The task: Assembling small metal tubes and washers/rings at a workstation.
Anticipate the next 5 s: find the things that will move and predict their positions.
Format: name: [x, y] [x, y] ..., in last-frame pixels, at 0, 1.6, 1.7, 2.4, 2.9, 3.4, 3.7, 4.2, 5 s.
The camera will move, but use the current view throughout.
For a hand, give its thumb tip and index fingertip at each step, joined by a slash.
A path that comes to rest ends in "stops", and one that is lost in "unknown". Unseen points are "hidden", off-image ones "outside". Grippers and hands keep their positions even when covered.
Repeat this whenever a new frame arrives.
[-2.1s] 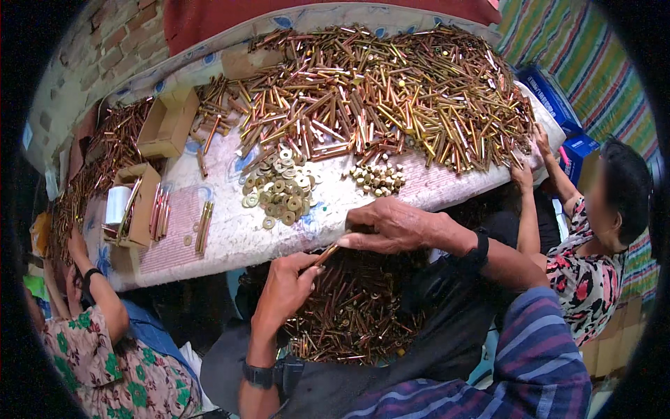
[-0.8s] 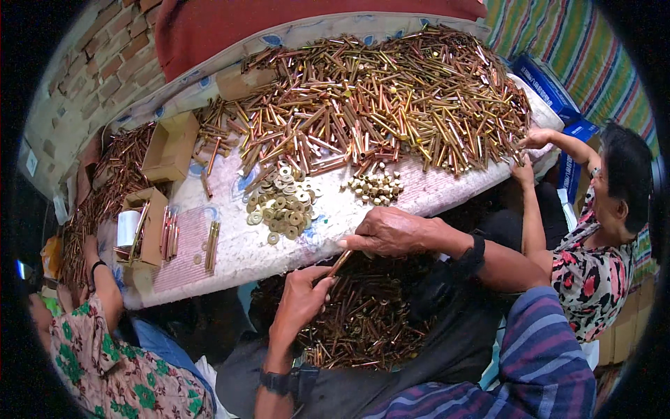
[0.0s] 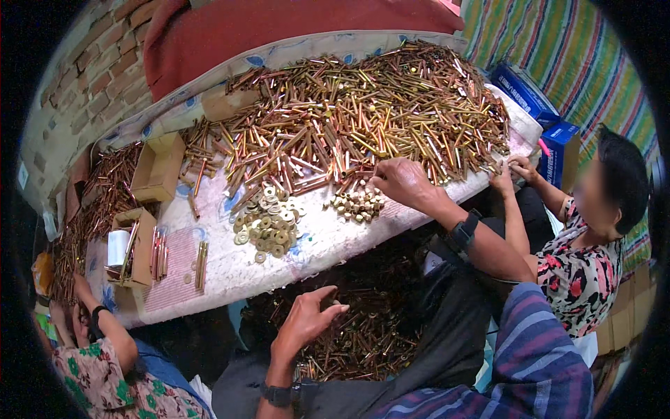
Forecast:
gold metal bolt: hidden [280, 264] [283, 259] [280, 263] [304, 265] [304, 265] [298, 264] [304, 263] [309, 262]
flat brass washer: hidden hidden hidden [307, 228] [310, 245] [303, 272] [298, 271] [303, 269] [307, 271]
copper-colored metal sleeve tube: hidden hidden hidden hidden hidden hidden hidden [351, 172] [319, 213]
left hand: [344, 306]/[330, 287] [286, 266]/[302, 275] [289, 266]/[303, 275] [289, 269]/[299, 276] [310, 280]/[310, 275] [306, 282]/[307, 275] [306, 282]/[310, 280] [311, 281]/[315, 281] [312, 283]/[317, 281]
right hand: [374, 180]/[385, 179] [323, 228]/[326, 223] [330, 204]/[331, 198] [308, 238]/[311, 224] [317, 248]/[317, 243] [319, 260]/[314, 255] [344, 184]/[346, 169] [354, 159]/[357, 159] [328, 189]/[330, 195]

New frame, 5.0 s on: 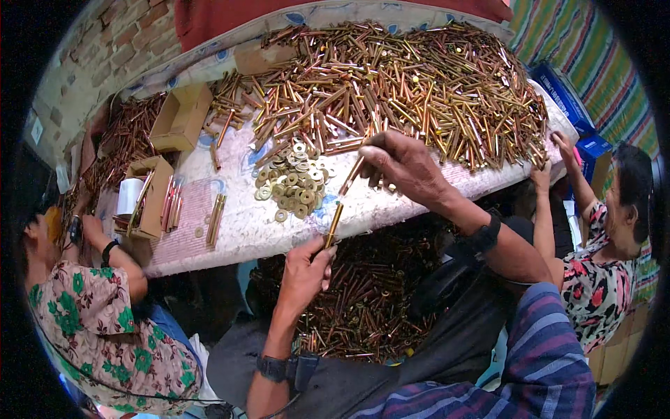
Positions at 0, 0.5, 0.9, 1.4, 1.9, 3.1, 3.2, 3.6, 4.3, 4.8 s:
gold metal bolt: [333, 227] [330, 228] [335, 234] [339, 237] [340, 246] [337, 234] [338, 234] [337, 231] [331, 232] [329, 240]
flat brass washer: [329, 237] [327, 236] [331, 241] [333, 245] [334, 251] hidden hidden hidden hidden hidden
copper-colored metal sleeve tube: [353, 175] [356, 195] [358, 210] [369, 211] [369, 222] [339, 229] [340, 230] [339, 227] [333, 229] [331, 238]
small brass cone nut: hidden hidden hidden hidden hidden hidden hidden [362, 175] [344, 211] [342, 224]
left hand: [333, 251]/[338, 249] [331, 249]/[337, 246] [328, 251]/[331, 242] [327, 257]/[327, 245] [326, 263]/[329, 249] [334, 253]/[337, 250] [336, 254]/[338, 250] [335, 253]/[337, 249] [324, 255]/[329, 248] [323, 257]/[324, 249]
right hand: [367, 149]/[367, 158] [357, 195]/[355, 186] [358, 218]/[361, 206] [364, 224]/[366, 210] [367, 233]/[367, 219] [363, 174]/[363, 165] [366, 174]/[368, 169] [363, 176]/[366, 172] [354, 219]/[341, 208] [350, 222]/[350, 214]

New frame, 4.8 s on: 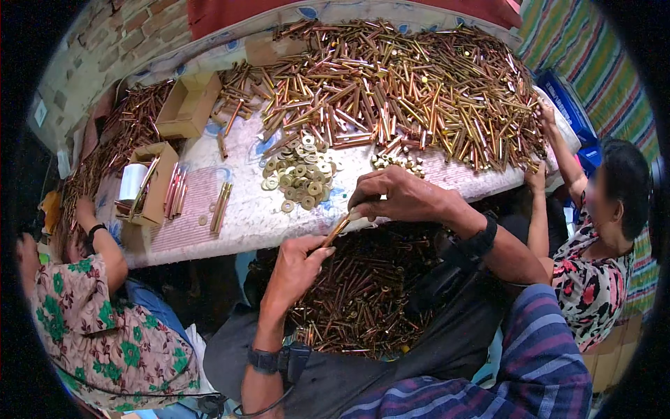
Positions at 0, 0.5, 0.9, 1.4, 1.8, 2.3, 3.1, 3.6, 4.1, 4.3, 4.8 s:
gold metal bolt: [335, 231] [334, 238] [340, 238] [349, 248] [353, 270] [352, 260] [330, 263] [328, 270] [327, 278] [339, 278] [350, 292]
copper-colored metal sleeve tube: [337, 229] [335, 237] [342, 236] [351, 246] [355, 268] [355, 258] [332, 259] [329, 266] [327, 274] [340, 275] [353, 290]
small brass cone nut: [350, 216] [346, 229] [355, 227] [364, 236] [369, 260] [368, 243] [342, 247] [334, 250] [327, 256] [344, 260] [365, 282]
left hand: [328, 249]/[329, 241] [326, 255]/[327, 245] [332, 254]/[334, 244] [338, 266]/[337, 258] [344, 285]/[340, 279] [340, 280]/[338, 271] [323, 289]/[323, 279] [333, 295]/[330, 284] [335, 301]/[336, 290] [342, 300]/[344, 292] [340, 301]/[344, 289]
right hand: [358, 213]/[357, 206] [351, 225]/[368, 215] [363, 225]/[372, 221] [367, 244]/[379, 236] [371, 261]/[389, 252] outside unknown

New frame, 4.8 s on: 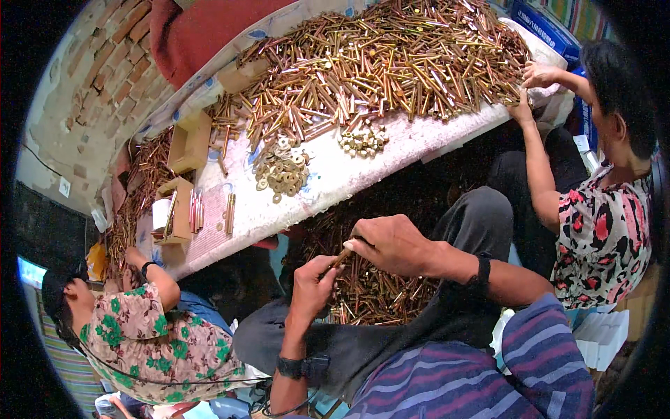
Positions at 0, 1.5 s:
gold metal bolt: [339, 259] [316, 214]
copper-colored metal sleeve tube: [341, 257] [318, 213]
small brass cone nut: [351, 247] [328, 208]
left hand: [337, 269]/[338, 258] [316, 218]/[318, 212]
right hand: [351, 244]/[364, 238] [389, 105]/[397, 113]

